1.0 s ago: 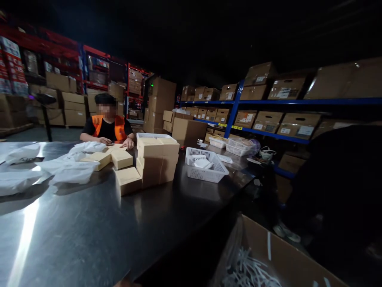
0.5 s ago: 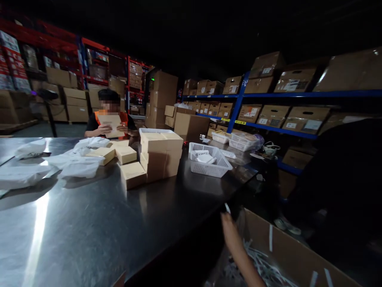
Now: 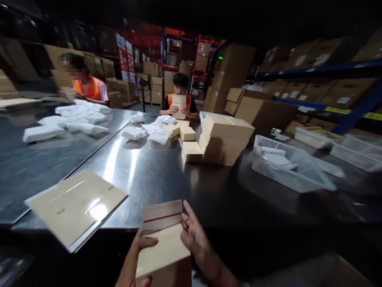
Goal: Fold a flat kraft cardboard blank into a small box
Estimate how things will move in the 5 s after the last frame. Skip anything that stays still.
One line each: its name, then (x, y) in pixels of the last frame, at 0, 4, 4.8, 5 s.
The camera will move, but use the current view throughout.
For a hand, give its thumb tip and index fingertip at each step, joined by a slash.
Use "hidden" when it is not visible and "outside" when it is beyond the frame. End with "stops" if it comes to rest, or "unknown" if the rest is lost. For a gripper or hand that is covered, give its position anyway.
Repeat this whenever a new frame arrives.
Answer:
small kraft cardboard box: (164, 250) (162, 195) (168, 199) (168, 201)
left hand: (144, 274)/(150, 241) (148, 194)/(149, 179) (158, 199)/(154, 181) (160, 199)/(156, 183)
right hand: (186, 232)/(184, 202) (167, 185)/(161, 173) (154, 186)/(146, 185) (158, 188)/(149, 186)

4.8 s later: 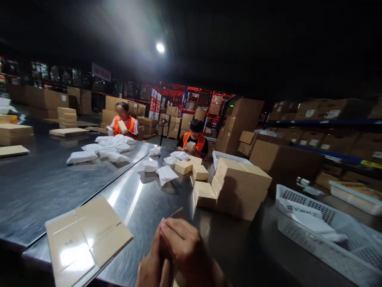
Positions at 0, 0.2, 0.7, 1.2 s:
small kraft cardboard box: (174, 251) (174, 254) (184, 249) (189, 255)
left hand: (163, 249)/(161, 224) (164, 249)/(162, 226) (172, 230)/(172, 220) (183, 228)/(186, 225)
right hand: (165, 230)/(157, 228) (167, 233)/(159, 229) (282, 265)/(277, 268) (245, 270)/(245, 246)

